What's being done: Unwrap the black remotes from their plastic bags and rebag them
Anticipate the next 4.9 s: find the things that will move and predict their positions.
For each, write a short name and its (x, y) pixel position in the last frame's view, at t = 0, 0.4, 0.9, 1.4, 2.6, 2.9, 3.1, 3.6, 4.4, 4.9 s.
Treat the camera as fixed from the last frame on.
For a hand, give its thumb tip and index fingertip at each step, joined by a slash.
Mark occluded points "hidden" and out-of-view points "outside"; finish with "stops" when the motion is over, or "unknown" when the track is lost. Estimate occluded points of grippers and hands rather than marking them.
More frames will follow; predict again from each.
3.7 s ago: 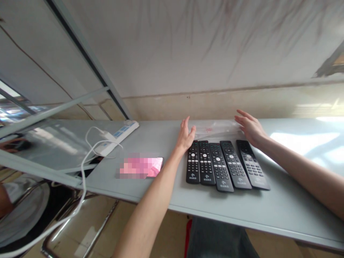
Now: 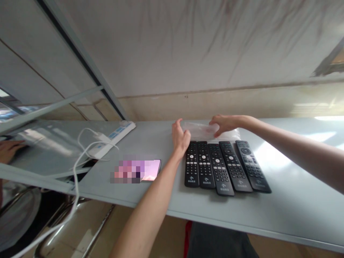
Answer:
stack of clear plastic bags: (210, 131) (205, 121) (208, 129) (210, 131) (210, 132) (214, 132) stops
clear plastic bag: hidden hidden hidden hidden hidden hidden hidden (214, 130) (219, 126) (220, 124)
left hand: (186, 132)/(183, 120) (191, 132)/(178, 110) (190, 124)/(190, 111) (194, 134)/(197, 128) (191, 135)/(193, 123) (192, 135)/(196, 127) (193, 134)/(196, 127) (195, 133)/(195, 124) (199, 126)/(200, 126) (193, 121)/(192, 135)
right hand: (215, 136)/(210, 129) (219, 125)/(211, 120) (218, 130)/(211, 125) (223, 135)/(218, 130) (231, 134)/(228, 133) (234, 133)/(234, 134) (236, 130)/(236, 131) (238, 126)/(241, 126) (245, 121)/(247, 124) (254, 118)/(250, 122)

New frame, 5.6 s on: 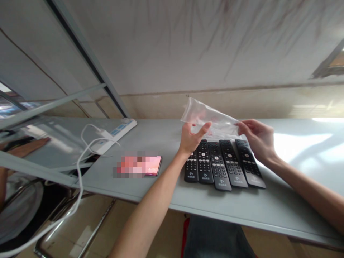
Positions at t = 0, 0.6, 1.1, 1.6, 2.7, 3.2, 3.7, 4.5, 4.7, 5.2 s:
clear plastic bag: (211, 118) (206, 127) (203, 132) (199, 133) (201, 132) (199, 134) (199, 134) (198, 133) (196, 136) (197, 136)
left hand: (209, 122)/(208, 117) (190, 125)/(198, 103) (196, 132)/(206, 119) (207, 133)/(210, 131) (201, 131)/(213, 122) (207, 134)/(215, 135) (207, 133)/(215, 134) (198, 137)/(214, 127) (205, 136)/(215, 130) (216, 138)/(214, 137)
right hand: (238, 124)/(237, 127) (222, 142)/(229, 118) (226, 138)/(223, 135) (224, 140)/(217, 136) (231, 134)/(230, 135) (226, 138)/(224, 140) (224, 140)/(222, 143) (227, 137)/(223, 139) (223, 142)/(216, 139) (221, 147)/(209, 141)

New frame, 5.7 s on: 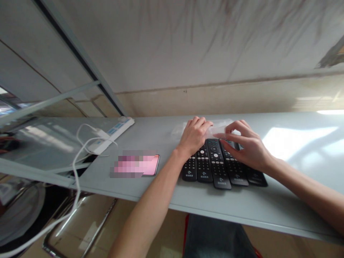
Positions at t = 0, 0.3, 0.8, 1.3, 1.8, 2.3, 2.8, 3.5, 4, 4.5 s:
clear plastic bag: (196, 131) (196, 130) (195, 131) (194, 132) (192, 130) (191, 131) (188, 130) (187, 134) stops
black remote control: (252, 168) (252, 168) (252, 168) (252, 168) (252, 161) (268, 160) (272, 106) (240, 130) (211, 135) (228, 129)
left hand: (207, 129)/(213, 126) (205, 128)/(212, 125) (212, 133)/(214, 132) (214, 134)/(213, 136) (213, 137)/(213, 136) (214, 138)/(214, 136) (207, 132)/(212, 130) (209, 133)/(210, 133) (214, 137)/(219, 136) (208, 133)/(210, 131)
right hand: (224, 139)/(211, 136) (225, 139)/(211, 137) (218, 147)/(205, 141) (221, 146)/(211, 146) (240, 163)/(239, 142) (259, 162)/(263, 136) (278, 106)/(279, 94) (254, 120)/(255, 123) (228, 136)/(227, 138) (247, 124)/(261, 124)

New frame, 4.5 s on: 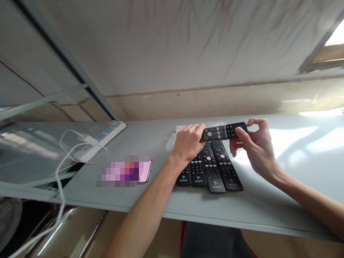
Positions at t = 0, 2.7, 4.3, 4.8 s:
clear plastic bag: (182, 138) (276, 142) stops
black remote control: (218, 133) (281, 147) stops
left hand: (201, 136)/(202, 134) (200, 138)/(206, 137) (194, 136)/(196, 142) (208, 133)/(206, 132)
right hand: (236, 128)/(248, 127) (252, 131)/(258, 115) (237, 125)/(229, 114) unknown

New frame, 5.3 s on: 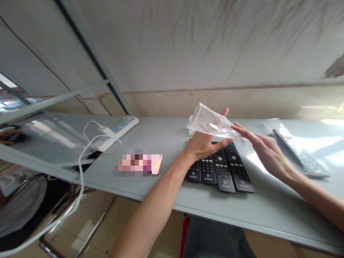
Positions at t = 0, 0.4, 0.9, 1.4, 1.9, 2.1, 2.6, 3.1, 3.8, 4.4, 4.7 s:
clear plastic bag: (214, 123) (215, 130) (207, 135) (204, 135) (205, 133) (206, 133) (207, 134) (202, 135) (197, 138) (199, 138) (197, 135)
left hand: (231, 138)/(231, 118) (203, 127)/(217, 112) (211, 136)/(219, 128) (214, 133)/(217, 139) (218, 138)/(219, 139) (219, 138)/(220, 139) (205, 135)/(224, 123) (216, 138)/(224, 135) (220, 143)/(221, 139) (219, 142)/(221, 139) (214, 138)/(220, 136)

